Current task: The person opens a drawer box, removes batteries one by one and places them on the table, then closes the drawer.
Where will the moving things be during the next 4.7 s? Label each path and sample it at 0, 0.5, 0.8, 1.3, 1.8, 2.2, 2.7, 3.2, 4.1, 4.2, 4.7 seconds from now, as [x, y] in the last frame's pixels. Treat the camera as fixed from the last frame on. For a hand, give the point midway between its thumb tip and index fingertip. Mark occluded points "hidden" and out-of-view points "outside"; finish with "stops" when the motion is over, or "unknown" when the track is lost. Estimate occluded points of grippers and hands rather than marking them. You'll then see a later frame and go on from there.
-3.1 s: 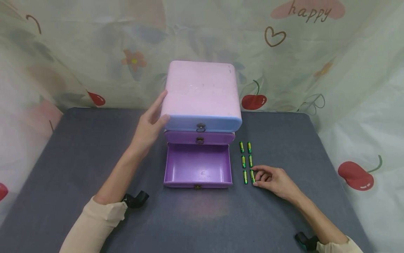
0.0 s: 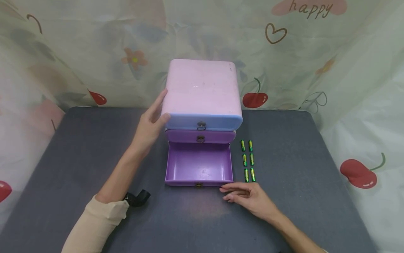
right hand: [225, 190] [215, 192] [210, 190] [206, 190] [203, 192] [201, 193] [196, 193] [189, 190] [192, 188] [192, 187] [194, 183]

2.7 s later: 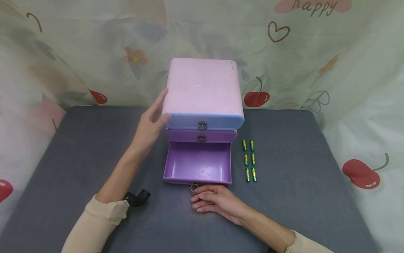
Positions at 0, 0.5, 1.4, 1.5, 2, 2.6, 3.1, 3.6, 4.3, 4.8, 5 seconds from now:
purple drawer with ring pull: [198, 164] [198, 165] [200, 165] [201, 164] [201, 162] [201, 158] [201, 153] [201, 151] [200, 148] stops
right hand: [196, 192] [190, 190] [193, 188] [193, 187] [195, 182] [195, 175] [195, 168] [195, 162] [195, 157] [194, 154] [194, 153]

